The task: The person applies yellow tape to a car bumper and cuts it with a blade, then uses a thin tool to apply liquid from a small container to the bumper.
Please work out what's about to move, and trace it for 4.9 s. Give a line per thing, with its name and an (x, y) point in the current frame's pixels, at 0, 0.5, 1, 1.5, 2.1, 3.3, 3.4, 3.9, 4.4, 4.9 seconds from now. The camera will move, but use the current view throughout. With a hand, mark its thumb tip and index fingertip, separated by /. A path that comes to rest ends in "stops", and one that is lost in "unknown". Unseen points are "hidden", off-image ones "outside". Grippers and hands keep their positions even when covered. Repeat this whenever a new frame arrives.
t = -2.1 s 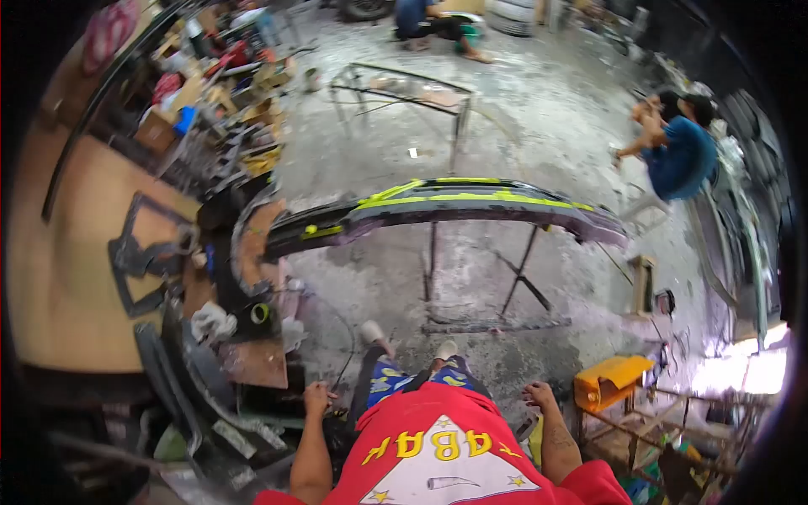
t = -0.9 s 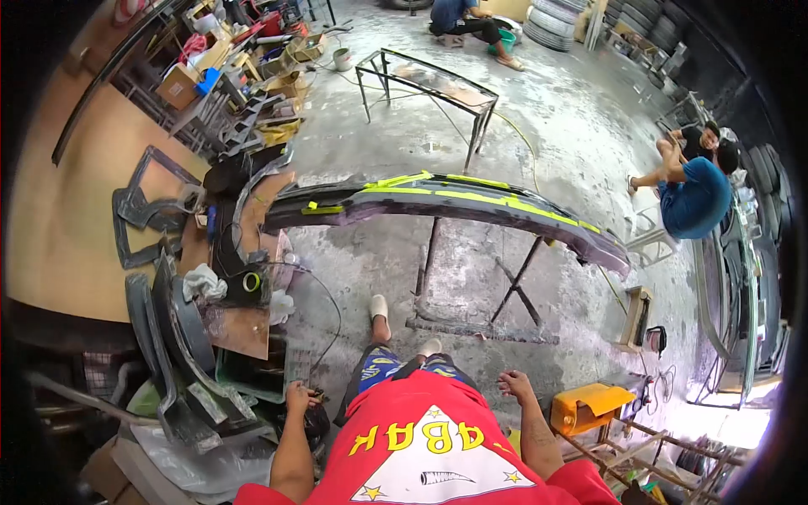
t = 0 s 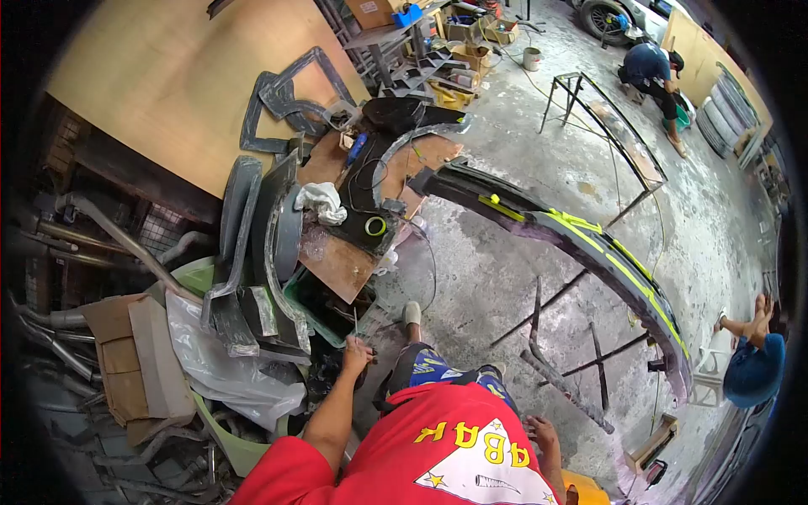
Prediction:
yellow tape roll: (375, 226) (375, 226) (373, 222) (374, 219) (472, 233) (522, 234) stops
thin metal blade: (355, 323) (357, 246) hidden hidden hidden hidden hidden (521, 178) stops
left hand: (362, 341)/(361, 339) (356, 250)/(354, 256) (377, 228)/(375, 223) (376, 222)/(373, 222) (466, 232)/(465, 235) (517, 175)/(519, 174) stops
right hand: (531, 415)/(528, 416) (473, 384)/(475, 390) (445, 386)/(448, 399) (451, 360)/(456, 368) (475, 233)/(470, 237) (516, 217)/(523, 228) stops

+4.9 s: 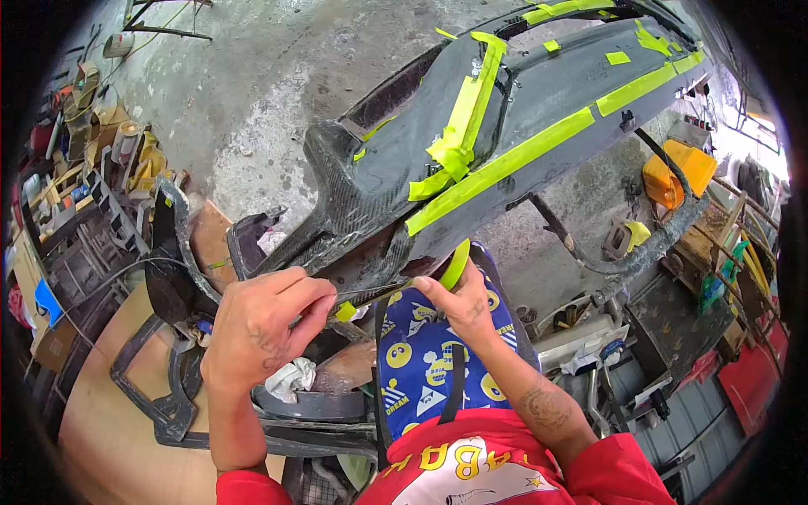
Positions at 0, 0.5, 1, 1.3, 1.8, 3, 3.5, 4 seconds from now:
yellow tape roll: (453, 266) (483, 274) (491, 365) (548, 406) (609, 421) (518, 476) (606, 463) (647, 458)
thin metal blade: (346, 292) (311, 308) (237, 444) (397, 455) (474, 435) (386, 408) (513, 468) (621, 468)
left hand: (324, 298)/(324, 293) (284, 322)/(284, 313) (261, 466)/(263, 457) (405, 471)/(403, 459) (479, 448)/(476, 439) (395, 413)/(395, 413) (524, 472)/(526, 458) (633, 460)/(637, 453)
right hand: (417, 279)/(429, 251) (456, 290)/(464, 256) (473, 394)/(471, 365) (525, 437)/(520, 422) (592, 441)/(597, 426) (504, 492)/(523, 468) (592, 481)/(598, 460) (642, 475)/(640, 454)

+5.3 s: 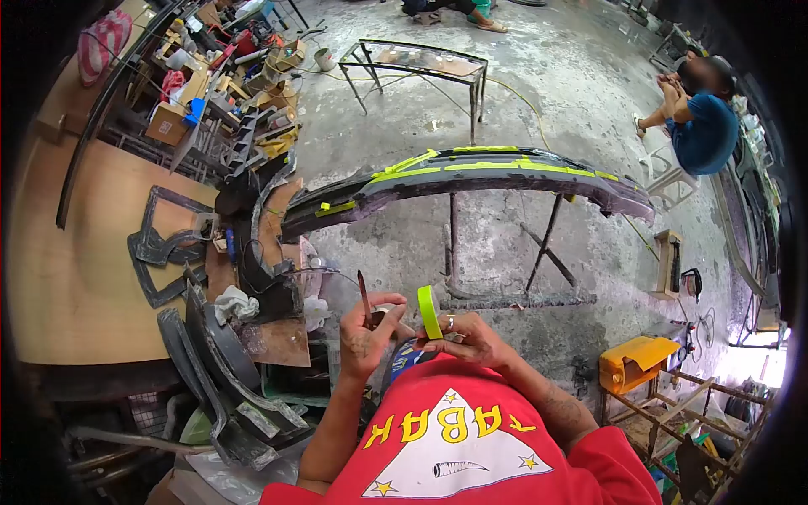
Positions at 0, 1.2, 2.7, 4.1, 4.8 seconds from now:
yellow tape roll: (429, 312) (423, 322) (445, 354) (456, 361) (448, 349)
thin metal blade: (364, 297) (388, 313) (409, 350) (420, 348) (420, 332)
left hand: (401, 307)/(399, 299) (396, 321)/(393, 310) (421, 355)/(423, 342) (434, 351)/(432, 347) (428, 344)/(424, 346)
right hand: (432, 346)/(422, 334) (433, 353)/(423, 338) (440, 323)/(441, 340) (446, 332)/(444, 348) (453, 359)/(448, 359)

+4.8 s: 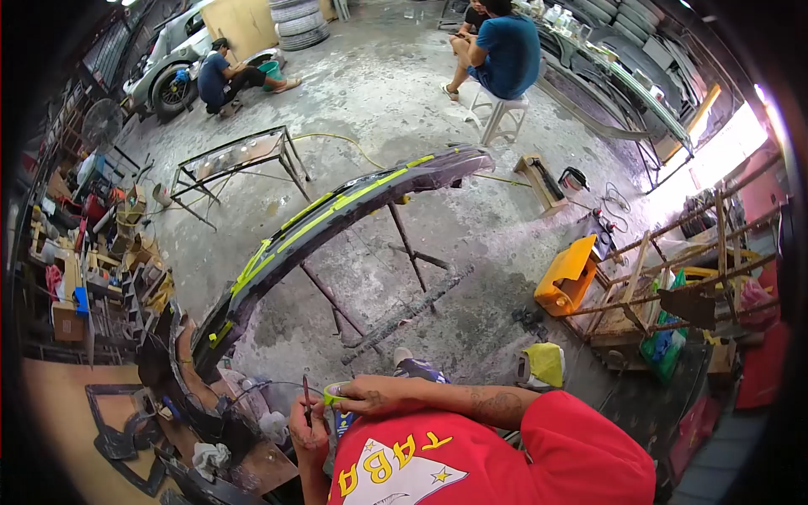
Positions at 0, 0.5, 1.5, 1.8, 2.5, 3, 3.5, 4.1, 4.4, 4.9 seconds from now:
yellow tape roll: (336, 398) (360, 429) (488, 308) (480, 282) (462, 257) (484, 219) (493, 214) stops
thin metal blade: (307, 398) (319, 425) (453, 309) (443, 287) (428, 280) (457, 236) (468, 229) stops
left hand: (319, 403)/(319, 406) (343, 436)/(337, 436) (482, 315)/(475, 319) (469, 290)/(463, 295) (455, 275)/(450, 282) (482, 231)/(476, 238) (490, 226)/(485, 233) (491, 216)/(487, 225) stops
right hand: (338, 404)/(343, 405) (359, 442)/(366, 434) (496, 313)/(497, 313) (487, 290)/(491, 289) (473, 257)/(472, 255) (498, 219)/(495, 220) (509, 208)/(505, 211) (510, 202)/(507, 205) stops

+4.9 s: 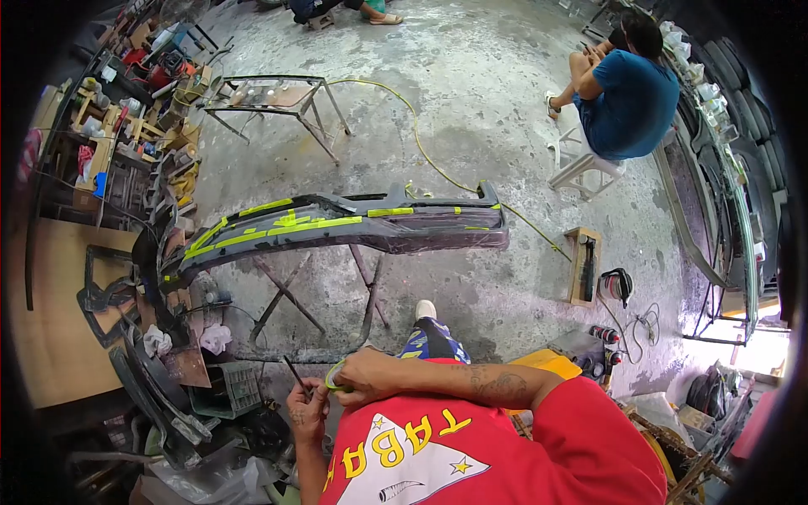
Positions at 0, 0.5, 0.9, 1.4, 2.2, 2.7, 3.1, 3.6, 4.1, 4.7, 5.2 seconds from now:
thin metal blade: (295, 375) (295, 373) (295, 374) (297, 374) (298, 368) (298, 373) (298, 376) (294, 381) (295, 379) (300, 405) (317, 446)
left hand: (323, 383)/(319, 383) (323, 382)/(319, 382) (322, 382)/(320, 382) (324, 382)/(321, 381) (326, 381)/(321, 380) (325, 386)/(322, 384) (322, 385)/(320, 384) (319, 389)/(319, 389) (320, 388)/(318, 388) (314, 404)/(315, 408) (336, 433)/(340, 436)

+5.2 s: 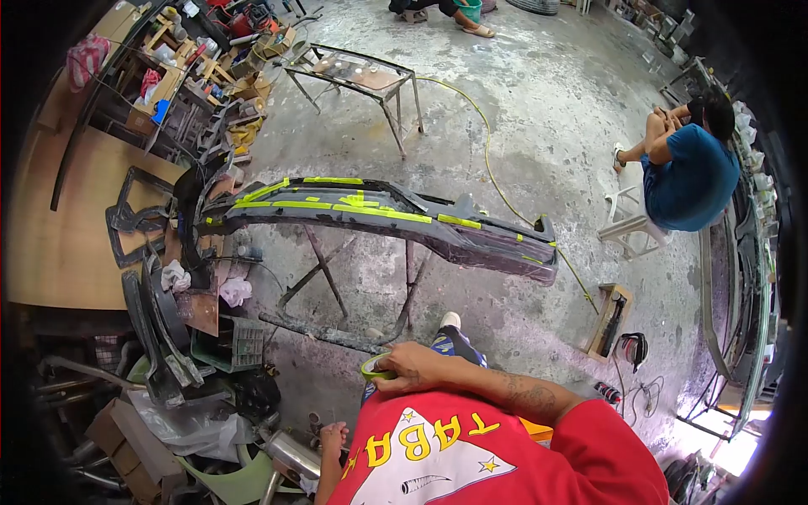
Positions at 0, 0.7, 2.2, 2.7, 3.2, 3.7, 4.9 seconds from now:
yellow tape roll: (376, 367) (448, 324) (476, 399) (472, 335) (331, 346) (232, 343) (195, 279)
thin metal blade: (318, 425) (300, 244) (279, 236) (272, 395) (280, 467) (240, 405) (224, 351)
left hand: (341, 419)/(344, 422) (289, 257)/(296, 260) (270, 249)/(274, 251) (305, 447)/(308, 450) (280, 465)/(284, 466) (240, 410)/(244, 411) (222, 356)/(224, 358)
right hand: (380, 379)/(393, 371) (445, 326)/(447, 339) (474, 393)/(479, 401) (459, 324)/(464, 330) (380, 405)/(389, 412) (231, 350)/(241, 350) (200, 297)/(199, 292)

